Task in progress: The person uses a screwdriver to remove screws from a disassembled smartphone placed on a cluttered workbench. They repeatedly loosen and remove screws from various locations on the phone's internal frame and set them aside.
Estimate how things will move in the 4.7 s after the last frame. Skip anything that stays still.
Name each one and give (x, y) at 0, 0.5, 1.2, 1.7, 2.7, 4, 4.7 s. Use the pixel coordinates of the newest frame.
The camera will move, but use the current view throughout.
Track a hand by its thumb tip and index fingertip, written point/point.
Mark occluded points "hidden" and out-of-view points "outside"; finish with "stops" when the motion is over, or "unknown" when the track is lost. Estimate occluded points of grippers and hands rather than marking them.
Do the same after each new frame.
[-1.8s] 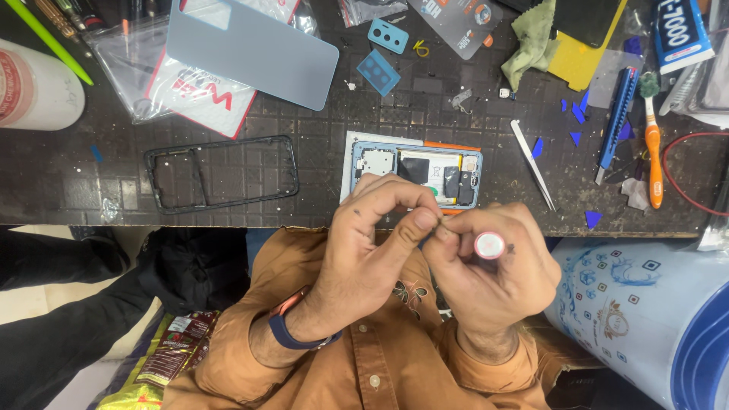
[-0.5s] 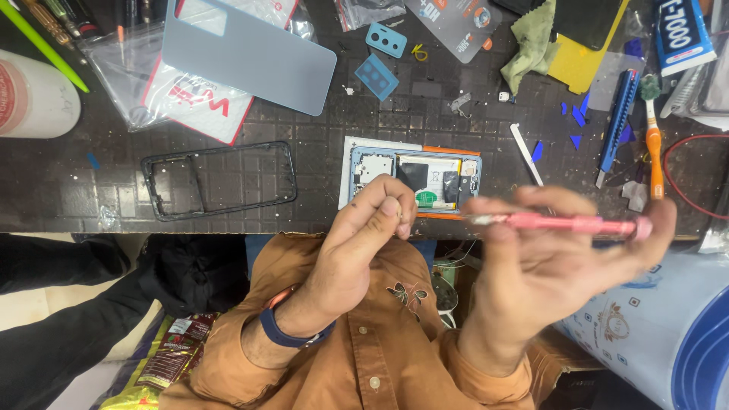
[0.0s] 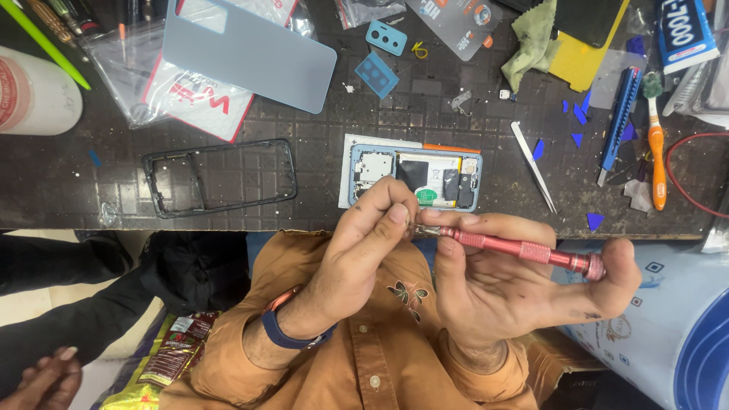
red precision screwdriver: (513, 247) (508, 253) (520, 245) (558, 168) (539, 164) (536, 156) (540, 156)
left hand: (399, 206)/(411, 225) (398, 208)/(410, 224) (374, 206)/(409, 221) (420, 219)/(405, 152) (420, 218)/(407, 146) stops
right hand: (449, 227)/(606, 252) (444, 230)/(598, 267) (457, 236)/(626, 258) (509, 159)/(616, 177) (502, 162)/(590, 170) (538, 150)/(579, 152) (537, 154)/(579, 158)

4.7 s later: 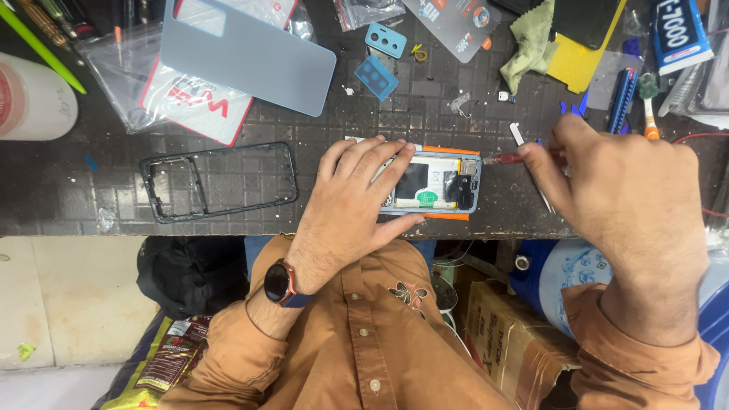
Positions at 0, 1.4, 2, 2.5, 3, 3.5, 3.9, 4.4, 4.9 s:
red precision screwdriver: (538, 157) (526, 164) (532, 161) (576, 147) (532, 253) (529, 264) (527, 274) (525, 262) (577, 219)
left hand: (420, 221)/(409, 147) (382, 122)/(370, 100) (384, 112)/(369, 106) (365, 129)/(373, 142) (393, 199)/(406, 233) (405, 212)/(416, 242) (408, 215)/(416, 241) (405, 212)/(415, 237) (445, 209)/(437, 177)
right hand: (535, 155)/(576, 159) (514, 171)/(538, 159) (515, 166)/(558, 137) (561, 139)/(642, 113) (482, 240)/(644, 249) (473, 242)/(647, 271) (467, 248)/(653, 288) (462, 236)/(651, 266) (525, 195)/(667, 223)

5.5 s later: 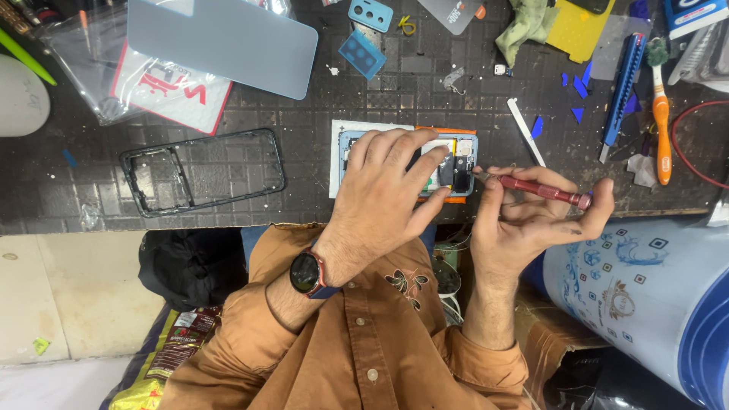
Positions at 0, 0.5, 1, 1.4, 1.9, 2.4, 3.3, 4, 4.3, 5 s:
red precision screwdriver: (538, 189) (533, 190) (521, 186) (516, 184) (530, 174) (530, 175) (527, 173) (523, 179) (527, 180) (529, 173)
left hand: (444, 193)/(439, 149) (444, 192)/(439, 148) (443, 191)/(440, 148) (443, 193)/(449, 150) (444, 197)/(460, 147) (451, 203)/(462, 148) stops
right hand: (498, 176)/(602, 194) (496, 178)/(594, 193) (485, 176)/(566, 181) (507, 172)/(536, 178) (520, 181)/(547, 157) (520, 180)/(568, 174) (515, 177)/(572, 171) (506, 187)/(563, 188) (523, 188)/(561, 172) (517, 187)/(570, 160)

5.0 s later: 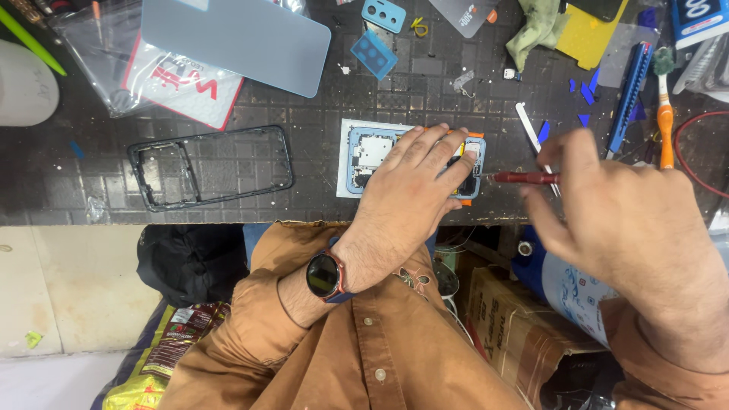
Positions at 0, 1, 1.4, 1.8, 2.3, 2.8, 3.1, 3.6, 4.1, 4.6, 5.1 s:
red precision screwdriver: (535, 178) (530, 185) (532, 185) (531, 185) (521, 175) (482, 133) (460, 110) (427, 74) (501, 153) (505, 176) (509, 196)
left hand: (457, 207)/(471, 152) (456, 207)/(471, 154) (455, 208)/(470, 154) (455, 206)/(471, 152) (456, 208)/(469, 154) (457, 205)/(466, 157) (457, 206)/(466, 160) (456, 202)/(468, 162) (438, 126)/(449, 124) (437, 146)/(449, 142) (426, 157)/(449, 166)
right hand: (524, 191)/(577, 166) (520, 196)/(573, 198) (519, 192)/(571, 185) (516, 191)/(568, 193) (510, 186)/(533, 157) (433, 98)/(435, 87) (398, 100)/(407, 87) (411, 79)/(420, 67) (462, 134)/(468, 133) (458, 145)/(470, 145) (457, 156)/(470, 155)

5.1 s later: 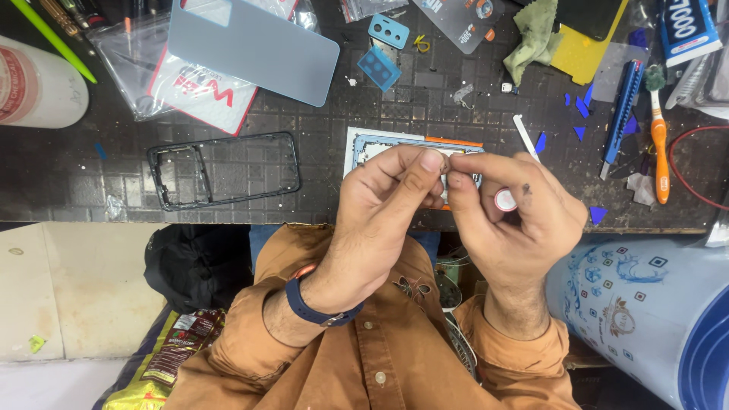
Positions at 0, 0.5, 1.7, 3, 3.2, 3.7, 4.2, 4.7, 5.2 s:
red precision screwdriver: (505, 202) (506, 216) (614, 212) (563, 212) (566, 224) (560, 227) (557, 233) (558, 238) (560, 241)
left hand: (426, 164)/(448, 173) (442, 174)/(439, 185) (410, 168)/(426, 201) (435, 180)/(452, 202) (434, 182)/(453, 201) (433, 180)/(448, 201) (434, 182)/(451, 200) (436, 184)/(453, 202) (435, 189)/(444, 203)
right hand: (456, 163)/(468, 162) (453, 181)/(470, 174) (592, 196)/(581, 195) (496, 204)/(684, 198) (499, 199)/(694, 230) (492, 200)/(679, 242) (493, 203)/(673, 261) (493, 203)/(674, 264) (493, 204)/(681, 269)

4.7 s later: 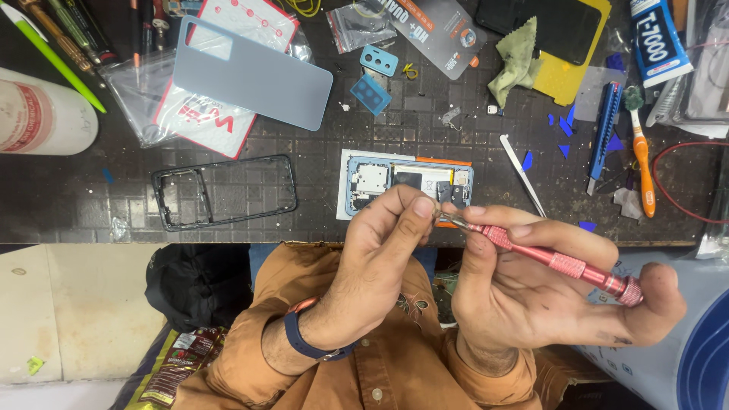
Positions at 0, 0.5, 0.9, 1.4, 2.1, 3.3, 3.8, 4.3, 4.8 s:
red precision screwdriver: (540, 255) (542, 258) (554, 243) (533, 232) (513, 234) (481, 245) (496, 236) (491, 240) (499, 227)
left hand: (424, 205)/(442, 221) (423, 209)/(434, 222) (389, 202)/(441, 217) (454, 234)/(447, 187) (440, 230)/(439, 198) stops
right hand: (478, 222)/(648, 279) (479, 223)/(655, 284) (499, 234)/(671, 246) (492, 223)/(600, 229) (474, 230)/(564, 229) (467, 233)/(494, 235) (478, 239)/(512, 240) (478, 243)/(524, 252) (481, 233)/(521, 231)

